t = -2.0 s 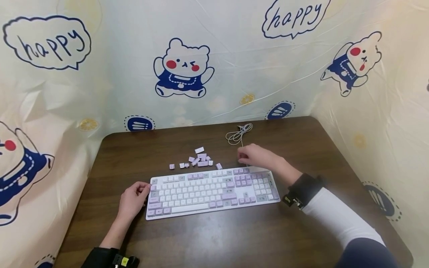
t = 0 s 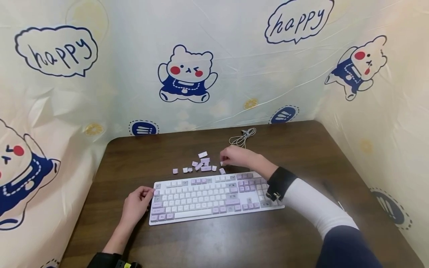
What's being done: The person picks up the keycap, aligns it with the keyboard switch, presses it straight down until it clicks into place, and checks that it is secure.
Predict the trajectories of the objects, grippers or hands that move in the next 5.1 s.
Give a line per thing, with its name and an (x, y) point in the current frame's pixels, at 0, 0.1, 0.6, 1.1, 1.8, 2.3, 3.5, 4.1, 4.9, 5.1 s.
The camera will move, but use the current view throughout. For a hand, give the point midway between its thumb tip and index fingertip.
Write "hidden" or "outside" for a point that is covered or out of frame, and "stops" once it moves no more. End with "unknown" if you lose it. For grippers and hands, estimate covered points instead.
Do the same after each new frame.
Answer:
small purple keycap: (222, 163) (227, 164) (257, 171) (272, 177) stops
right hand: (216, 164) (221, 165) (250, 172) (266, 180) (266, 181) (266, 181) (265, 181) (261, 173) (213, 158) (204, 159)

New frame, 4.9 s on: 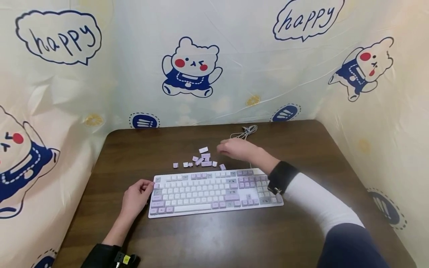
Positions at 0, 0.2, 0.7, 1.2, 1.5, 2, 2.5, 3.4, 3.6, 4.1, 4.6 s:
long purple keycap: (206, 156) (206, 156) (204, 156) (205, 157) (205, 157) (224, 156) (248, 159) (276, 181) (277, 183) stops
right hand: (215, 154) (206, 155) (201, 157) (199, 158) (199, 158) (220, 157) (244, 161) (269, 183) (271, 186) stops

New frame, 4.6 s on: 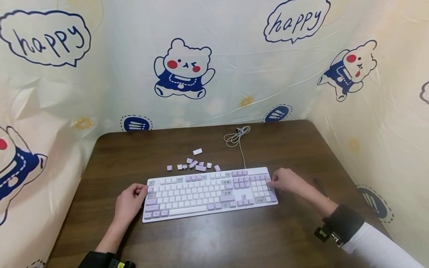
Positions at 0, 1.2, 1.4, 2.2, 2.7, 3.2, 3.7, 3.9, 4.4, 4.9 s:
right hand: (265, 188) (264, 186) (265, 187) (267, 189) (264, 187) (262, 180) (250, 166) (240, 161) (208, 155) (192, 150)

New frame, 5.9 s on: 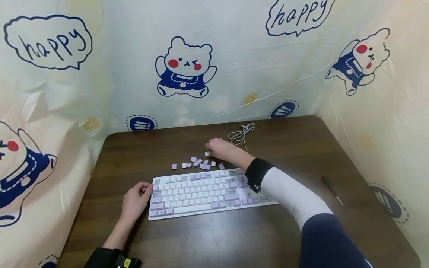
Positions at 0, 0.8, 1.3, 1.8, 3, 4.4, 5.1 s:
long white keycap: (208, 153) (233, 165) (257, 180) (267, 192) (266, 195) (264, 197) (264, 198)
right hand: (203, 155) (228, 167) (249, 187) (260, 198) stops

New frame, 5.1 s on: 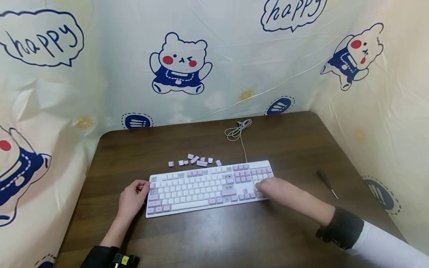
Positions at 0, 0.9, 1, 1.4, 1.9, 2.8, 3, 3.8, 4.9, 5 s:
small white keycap: (210, 160) (210, 160) (210, 160) (210, 160) (210, 160) (213, 159) (213, 160) (221, 159) (228, 168) (228, 168)
right hand: (257, 193) (252, 184) (250, 181) (231, 169) (207, 160) (204, 159) (204, 159) (216, 161) (223, 169) (223, 170)

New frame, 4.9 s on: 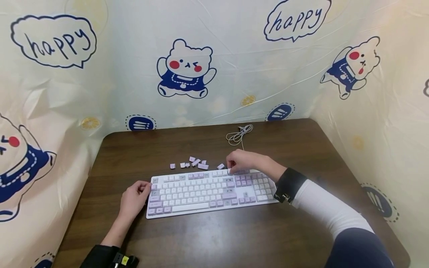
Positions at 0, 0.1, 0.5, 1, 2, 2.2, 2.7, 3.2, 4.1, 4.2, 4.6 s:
right hand: (224, 172) (224, 172) (224, 172) (224, 172) (223, 173) (224, 172) (219, 165) (199, 166) (195, 164) (195, 164) (201, 165)

